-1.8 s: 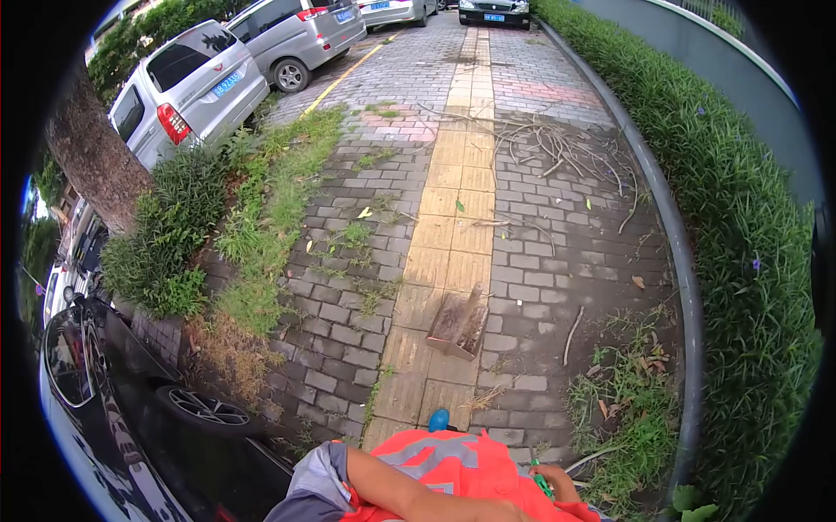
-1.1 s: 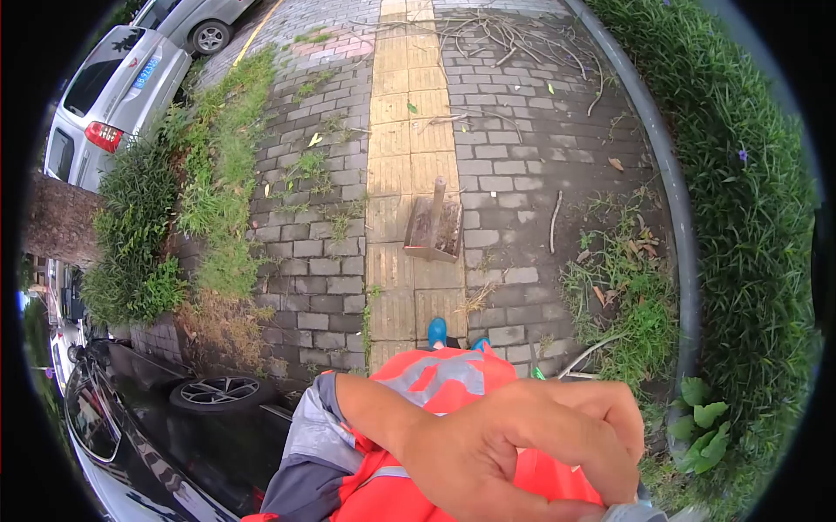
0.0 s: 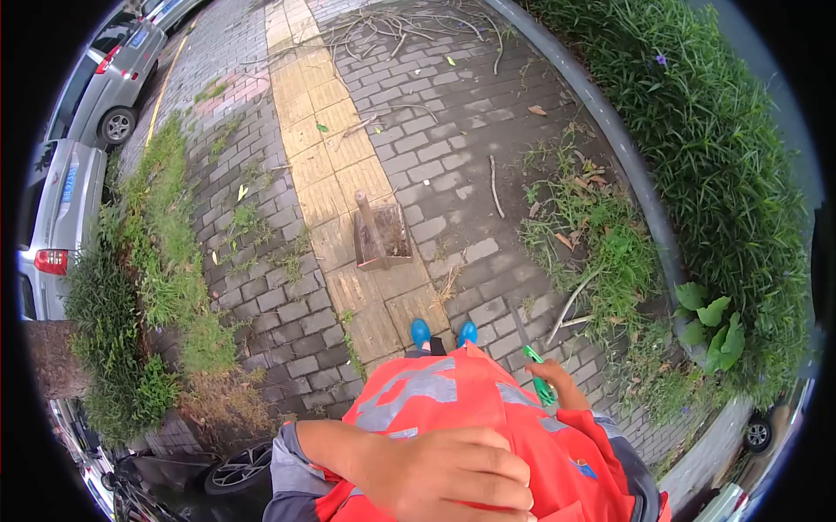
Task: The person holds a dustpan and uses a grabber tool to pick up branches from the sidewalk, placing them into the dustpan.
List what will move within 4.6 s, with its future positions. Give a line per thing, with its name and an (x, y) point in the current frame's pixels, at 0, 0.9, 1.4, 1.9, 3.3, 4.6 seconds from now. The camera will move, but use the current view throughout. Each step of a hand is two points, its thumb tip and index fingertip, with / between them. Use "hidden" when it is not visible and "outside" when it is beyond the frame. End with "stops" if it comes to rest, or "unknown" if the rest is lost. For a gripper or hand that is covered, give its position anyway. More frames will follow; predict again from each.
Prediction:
metal grabber tongs with green handle: (532, 354) (520, 378) (529, 376) (577, 383) (572, 326) (502, 225)
short thick pale stick: (576, 321) (576, 321) (576, 321) (576, 321) (514, 242) (441, 184)
left hand: outside/(527, 516) outside (517, 514)/(521, 506) (717, 440)/(704, 466) (405, 279)/(408, 280) (373, 212)/(371, 212)
right hand: (527, 369)/(537, 376) (507, 395)/(512, 407) (519, 402)/(522, 412) (563, 400)/(563, 412) (590, 375)/(591, 378) (531, 258)/(540, 266)

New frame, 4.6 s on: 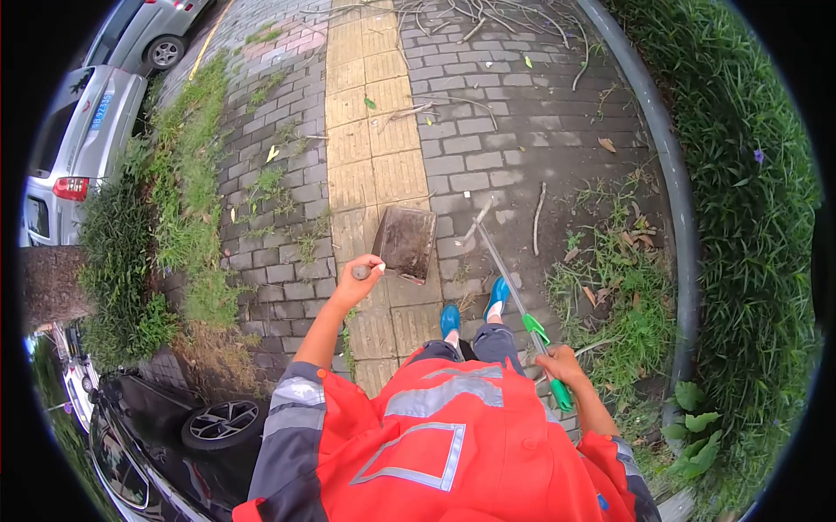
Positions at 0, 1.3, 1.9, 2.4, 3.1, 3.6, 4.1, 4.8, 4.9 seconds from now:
brown long-handled dustpan: (405, 244) (400, 237) (405, 237) (400, 238) (399, 240) (395, 240) (396, 240) (387, 234) (385, 225)
metal grabber tongs with green handle: (524, 309) (472, 235) (525, 250) (563, 246) (498, 232) (494, 258) (488, 247) (475, 196) (485, 178)
short thick pale stick: (478, 219) (419, 240) (419, 240) (419, 240) (419, 240) (419, 240) (419, 240) (405, 237) (404, 228)
bent gray stick: (538, 218) (538, 218) (538, 218) (521, 217) (404, 233) (410, 228) (401, 227) (386, 229) (385, 220)
left hand: (382, 267)/(382, 266) (401, 244)/(402, 238) (402, 245)/(403, 241) (366, 241)/(365, 233) (379, 246)/(380, 242) (379, 240)/(379, 236) (362, 280)/(364, 277) (321, 237)/(324, 246) (311, 224)/(314, 234)
right hand: (539, 359)/(545, 366) (481, 271)/(497, 266) (541, 293)/(555, 303) (568, 284)/(580, 278) (532, 271)/(544, 256) (534, 296)/(546, 293) (513, 283)/(524, 285) (513, 228)/(525, 215) (519, 212)/(531, 195)

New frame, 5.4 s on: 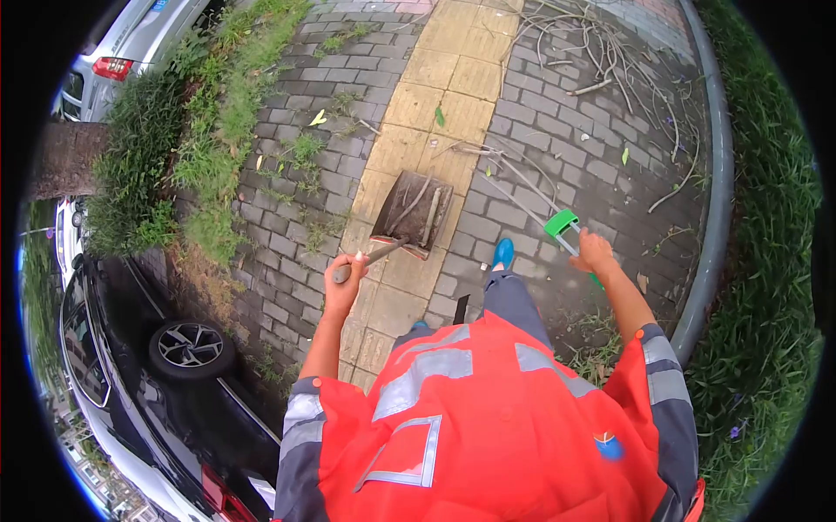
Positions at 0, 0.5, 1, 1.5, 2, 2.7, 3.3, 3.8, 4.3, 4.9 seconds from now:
brown long-handled dustpan: (413, 213) (427, 179) (415, 179) (413, 175) (413, 175) (397, 196) (387, 194) (387, 194) (404, 184) (408, 181)
metal grabber tongs with green handle: (551, 215) (565, 203) (559, 193) (558, 214) (536, 216) (533, 218) (474, 231) (514, 238) (534, 237) (507, 221)
short brown stick: (478, 150) (466, 166) (427, 216) stops
left hand: (359, 257)/(361, 267) (381, 200)/(387, 209) (381, 201)/(389, 207) (379, 197)/(385, 203) (380, 208)/(385, 212) (349, 290)/(361, 296) (363, 269)/(373, 276) (366, 259)/(374, 267) (375, 228)/(384, 238) (384, 193)/(393, 203)
right hand: (573, 261)/(587, 233) (600, 236)/(602, 229) (592, 234)/(598, 212) (590, 251)/(592, 246) (576, 252)/(578, 254) (577, 259)/(577, 246) (527, 268)/(515, 240) (552, 279)/(554, 250) (545, 277)/(559, 269) (540, 257)/(545, 245)

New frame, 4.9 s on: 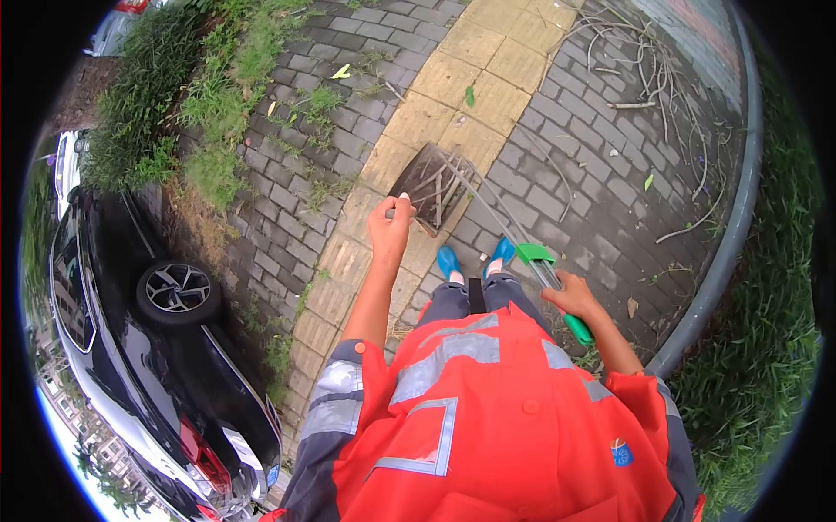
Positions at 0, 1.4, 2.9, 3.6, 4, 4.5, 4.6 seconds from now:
brown long-handled dustpan: (432, 188) (443, 182) (433, 181) (403, 170) (404, 171) (404, 180) (399, 179)
metal grabber tongs with green handle: (522, 244) (590, 200) (520, 195) (523, 187) (543, 190) (523, 228) (520, 213)
green leaf: (470, 95) (463, 136) (458, 133) (458, 133) (467, 133) (446, 143) (447, 146)
long thin curved twig: (558, 170) (523, 140) (499, 161) stops
left hand: (405, 197)/(412, 208) (406, 167)/(412, 174) (413, 181)/(417, 191) (409, 179)/(412, 188) (419, 189)/(418, 200) (396, 208)/(394, 219) (404, 207)/(399, 218)
right hand: (547, 291)/(554, 276) (610, 249)/(613, 222) (536, 237)/(544, 210) (558, 237)/(566, 203) (571, 236)/(575, 213) (550, 283)/(560, 267) (537, 260)/(551, 246)

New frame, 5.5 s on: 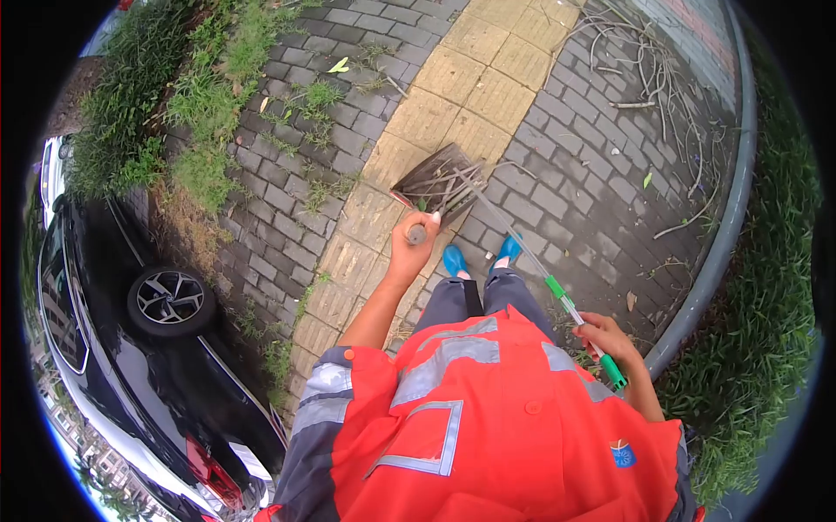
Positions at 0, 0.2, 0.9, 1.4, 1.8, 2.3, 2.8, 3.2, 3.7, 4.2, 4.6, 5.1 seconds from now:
brown long-handled dustpan: (440, 185) (446, 191) (389, 195) (346, 110) (333, 87) (314, 86) (306, 85) (331, 76) (365, 91) (444, 86) (548, 88) (654, 139)
metal grabber tongs with green handle: (546, 277) (566, 259) (534, 228) (458, 96) (463, 79) (362, 47) (337, 49) (456, 76) (528, 116) (546, 135) (605, 199) (634, 243)
short thick pale stick: (461, 194) (462, 196) (431, 187) (384, 125) (371, 106) (347, 98) (347, 98) (367, 108) (390, 121) (449, 121) (516, 116) (591, 135)
bent gray stick: (443, 179) (443, 181) (410, 175) hidden hidden hidden hidden hidden hidden hidden hidden hidden
green leaf: (438, 205) (426, 210) (404, 209) (367, 160) (364, 153) (357, 155) (357, 155) (357, 155) (368, 158) (409, 155) (461, 138) (531, 132)
small pale twig: (397, 86) (397, 86) (397, 86) (397, 86) (382, 102) hidden hidden hidden hidden hidden hidden hidden
left hand: (436, 220)/(430, 231) (380, 234)/(383, 246) (298, 236)/(304, 248) (283, 175)/(288, 185) (294, 138)/(303, 147) (299, 137)/(306, 145) (294, 139)/(301, 146) (293, 134)/(300, 143) (329, 152)/(330, 164) (327, 124)/(330, 142) (432, 73)/(431, 92) (606, 70)/(601, 89)
right hand: (578, 332)/(575, 321) (586, 306)/(583, 312) (569, 283)/(569, 282) (488, 133)/(501, 120) (511, 94)/(509, 87) (403, 54)/(402, 42) (373, 55)/(370, 46) (528, 66)/(521, 79) (540, 156)/(556, 144) (552, 183)/(564, 169) (609, 255)/(613, 241) (619, 270)/(626, 270)

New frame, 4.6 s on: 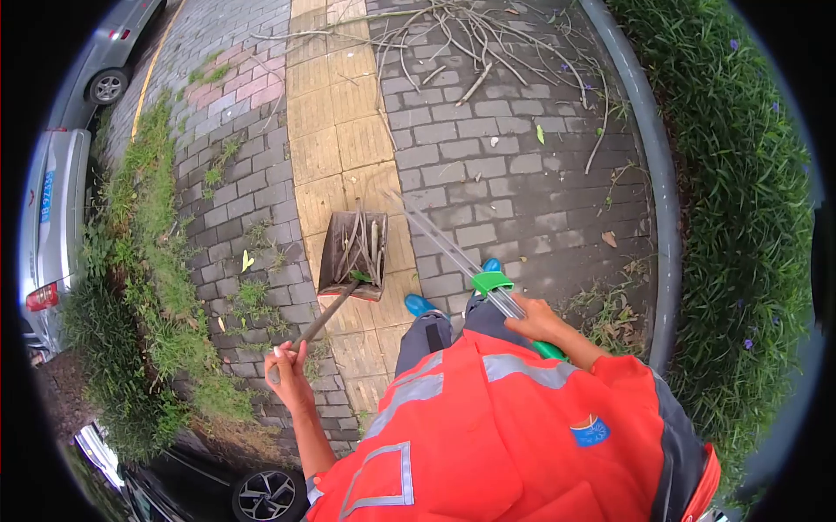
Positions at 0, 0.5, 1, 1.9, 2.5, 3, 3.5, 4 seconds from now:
brown long-handled dustpan: (354, 254) (474, 190) (590, 165) (659, 105) (651, 139) (647, 123) (640, 109) (645, 104)
metal grabber tongs with green handle: (478, 271) (551, 243) (619, 253) (663, 196) (697, 241) (691, 237) (689, 224) (694, 217)
short thick pale stick: (374, 243) (436, 198) (516, 180) (581, 152) (562, 156) (554, 154) stops
green leaf: (359, 277) (401, 229) (476, 191) (553, 141) (545, 155) stops
slender branch with side shoots: hidden hidden (617, 181) (617, 181) (686, 162) (671, 159) (661, 152) (664, 143)
left hand: (277, 350)/(289, 358) (345, 272)/(359, 286) (517, 168)/(513, 193) (621, 68)/(616, 76) (630, 109)/(626, 117) (627, 100)/(624, 108) (625, 99)/(621, 107) (627, 86)/(625, 93)
right hand: (510, 322)/(513, 295) (552, 282)/(561, 271) (642, 307)/(634, 288) (670, 234)/(663, 231) (696, 271)/(696, 268) (694, 264)/(690, 263) (693, 251)/(689, 251) (697, 240)/(697, 240)

